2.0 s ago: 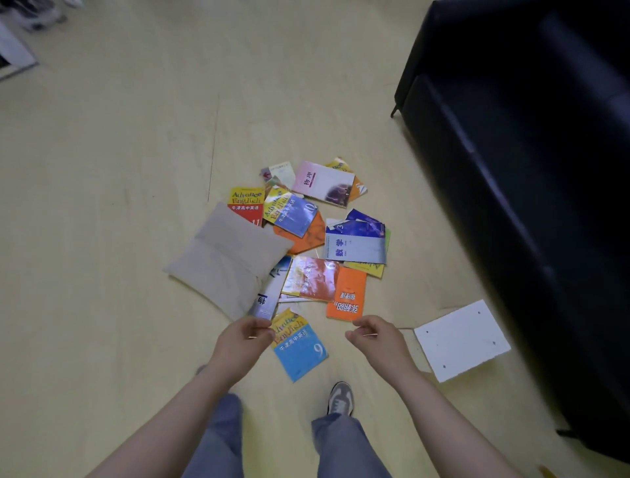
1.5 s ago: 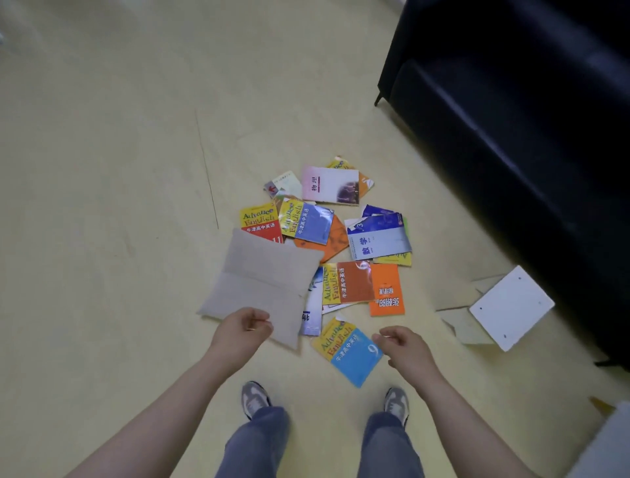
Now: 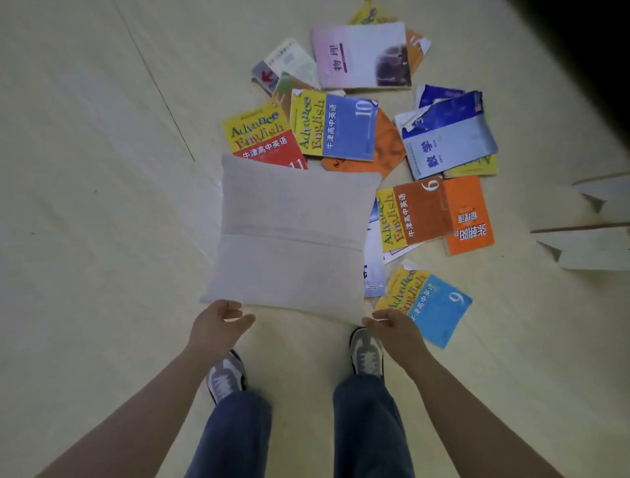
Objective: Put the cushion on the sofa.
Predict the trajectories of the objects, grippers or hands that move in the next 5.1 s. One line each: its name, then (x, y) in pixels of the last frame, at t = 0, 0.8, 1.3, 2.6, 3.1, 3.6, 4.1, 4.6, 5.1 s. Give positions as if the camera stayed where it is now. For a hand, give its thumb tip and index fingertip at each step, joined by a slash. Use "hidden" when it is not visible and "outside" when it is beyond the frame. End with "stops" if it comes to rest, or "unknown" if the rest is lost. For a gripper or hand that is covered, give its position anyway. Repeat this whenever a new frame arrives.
left hand: (253, 316)/(241, 310) (269, 287)/(266, 291) (260, 275)/(257, 273) unknown
right hand: (364, 320)/(370, 317) (326, 298)/(349, 291) (341, 270)/(354, 271) unknown

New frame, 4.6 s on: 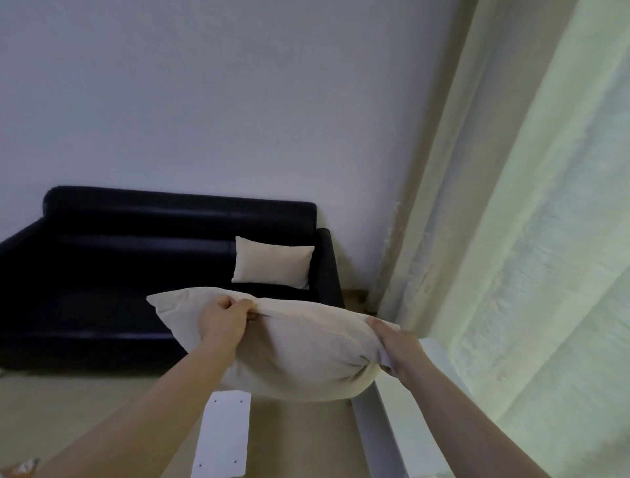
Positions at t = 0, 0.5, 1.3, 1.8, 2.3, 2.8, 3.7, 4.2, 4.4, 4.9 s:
square beige cushion: (287, 343) (275, 304) (241, 269) (230, 251) (220, 252) (184, 264) (180, 271) (187, 257) (180, 254) (180, 254)
left hand: (249, 302)/(248, 314) (260, 261)/(262, 268) (229, 222)/(230, 229) (226, 204)/(227, 210) (210, 206)/(211, 212) (166, 216)/(166, 218) (162, 220)/(162, 221) (178, 220)/(173, 216) (175, 218)/(172, 215) (186, 211)/(185, 208)
right hand: (364, 317)/(366, 331) (344, 258)/(346, 269) (288, 221)/(292, 231) (278, 203)/(278, 211) (263, 204)/(265, 208) (219, 217)/(221, 227) (210, 225)/(212, 234) (219, 216)/(220, 224) (215, 216)/(214, 219) (218, 207)/(218, 208)

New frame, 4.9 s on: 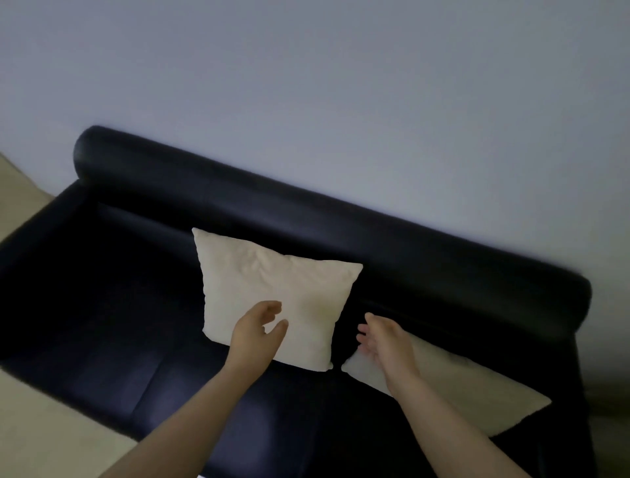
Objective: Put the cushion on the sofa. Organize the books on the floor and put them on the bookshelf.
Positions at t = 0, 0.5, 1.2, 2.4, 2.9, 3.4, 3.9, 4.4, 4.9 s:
left hand: (284, 319)/(283, 303) outside/(409, 460) outside unknown
right hand: (365, 315)/(365, 319) (521, 463)/(510, 459) outside unknown

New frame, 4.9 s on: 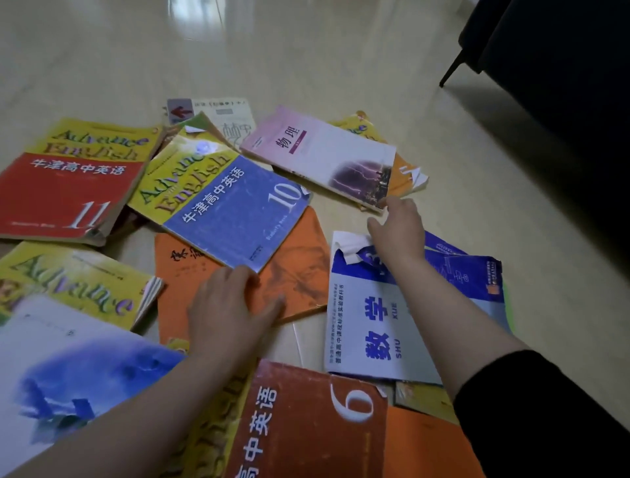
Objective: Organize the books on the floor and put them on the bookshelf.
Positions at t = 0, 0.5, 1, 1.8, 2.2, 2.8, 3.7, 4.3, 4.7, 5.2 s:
pink physics textbook with lightning cover: (321, 158) (322, 156) (328, 155) (403, 189) (372, 371) outside outside outside outside outside
blue math textbook: (408, 310) (408, 310) (408, 310) (420, 315) outside outside outside outside outside outside
white and blue physics textbook with satellite cover: (69, 384) (69, 384) (69, 384) (69, 384) (69, 384) (69, 384) (69, 384) (69, 384) (69, 384) (67, 400)
left hand: (284, 294)/(259, 282) (282, 284)/(256, 284) (285, 281)/(256, 283) (350, 315)/(353, 315) (236, 477)/(234, 475) outside outside outside/(177, 474) outside/(88, 432) outside
right hand: (373, 216)/(382, 201) (381, 206)/(377, 203) (393, 204)/(390, 213) (507, 229)/(496, 241) outside/(544, 457) outside outside outside outside/(381, 476) outside

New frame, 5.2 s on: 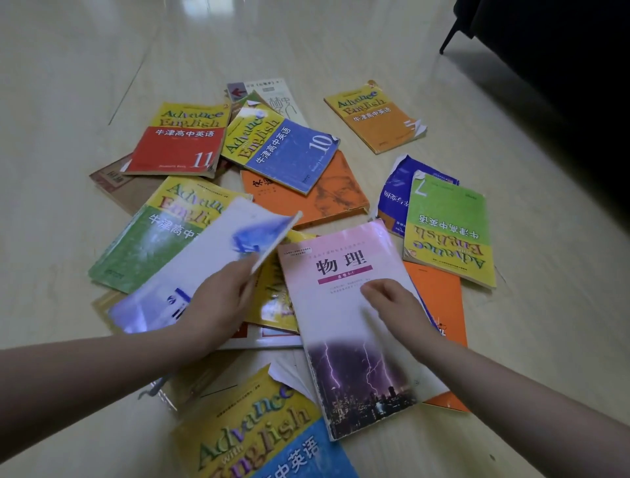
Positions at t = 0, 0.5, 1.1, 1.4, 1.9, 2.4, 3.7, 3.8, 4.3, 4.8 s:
pink physics textbook with lightning cover: (356, 325) (356, 325) (356, 325) (356, 325) (343, 232) (366, 241) (573, 228) outside outside outside
blue math textbook: (428, 313) (428, 313) (428, 313) (428, 313) (361, 285) (297, 257) hidden hidden hidden hidden
white and blue physics textbook with satellite cover: (205, 268) (295, 286) (328, 299) (334, 309) (357, 334) (359, 349) (453, 322) (501, 309) (612, 346) (608, 351)
left hand: (254, 274)/(264, 270) (299, 335)/(324, 323) (292, 307)/(278, 326) (286, 304)/(285, 303) (316, 303)/(298, 308) (328, 323)/(324, 321) (457, 292)/(452, 274) (491, 283)/(486, 261) (576, 291)/(578, 273) (577, 287)/(571, 269)
right hand: (363, 283)/(363, 286) (376, 293)/(380, 302) (391, 345)/(392, 342) (415, 326)/(431, 354) (390, 299)/(399, 292) (409, 323)/(403, 315) (533, 326)/(534, 317) (594, 328)/(599, 321) outside outside

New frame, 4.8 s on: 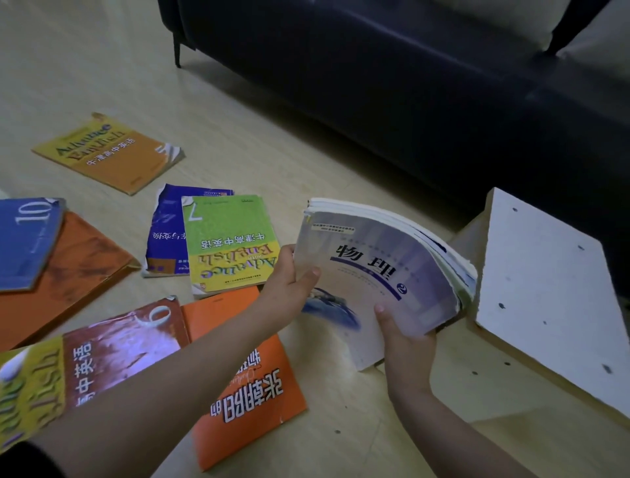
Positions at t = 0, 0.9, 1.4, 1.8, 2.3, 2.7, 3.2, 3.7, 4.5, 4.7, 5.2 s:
pink physics textbook with lightning cover: (394, 218) hidden hidden hidden hidden hidden hidden hidden outside outside outside
white and blue physics textbook with satellite cover: (374, 286) (448, 213) outside outside outside outside outside outside outside outside outside
left hand: (314, 263)/(308, 247) (372, 105)/(365, 98) outside outside outside outside outside outside outside outside outside
right hand: (375, 303)/(398, 293) (527, 204)/(543, 186) outside outside outside outside outside outside outside outside outside

